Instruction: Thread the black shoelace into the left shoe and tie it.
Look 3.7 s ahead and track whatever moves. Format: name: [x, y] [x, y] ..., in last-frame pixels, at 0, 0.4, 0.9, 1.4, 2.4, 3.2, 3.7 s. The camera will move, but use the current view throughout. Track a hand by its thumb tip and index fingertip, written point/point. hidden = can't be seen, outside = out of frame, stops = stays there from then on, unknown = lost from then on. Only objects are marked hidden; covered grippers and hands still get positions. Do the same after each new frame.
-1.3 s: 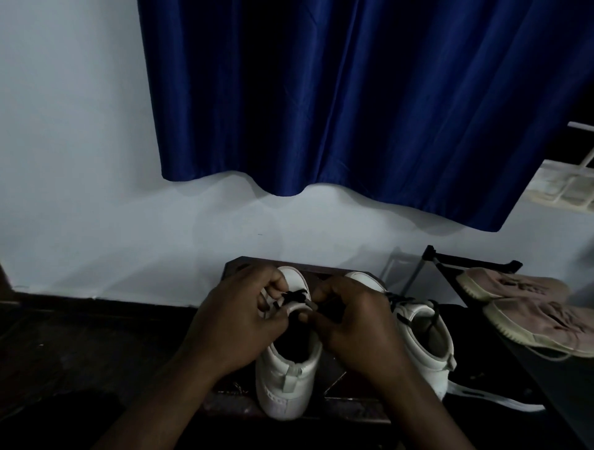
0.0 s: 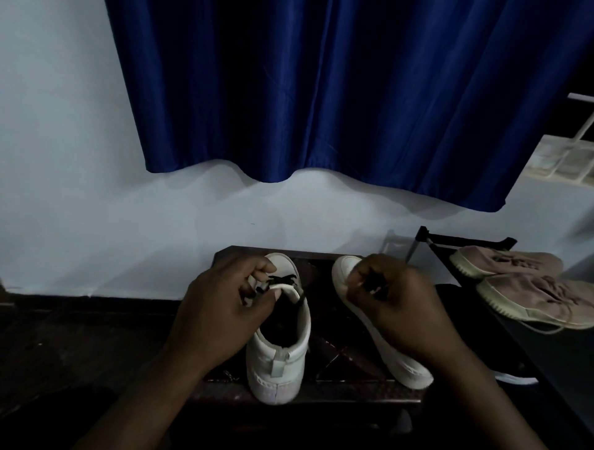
white sneaker with black laces: [278, 330] [287, 328] [291, 314] [288, 310] [291, 309] [586, 327] outside
white sneaker with black laces: [381, 325] [391, 323] [363, 331] [373, 345] [380, 368] outside outside
left hand: [276, 295]/[274, 273] [321, 368]/[290, 346] [310, 344]/[306, 333] [306, 347]/[309, 318] [300, 344]/[298, 312] [525, 369]/[542, 351] outside
right hand: [342, 285]/[353, 290] [382, 339]/[406, 326] [329, 338]/[334, 319] [326, 346]/[334, 322] [343, 356]/[342, 309] [588, 412]/outside outside

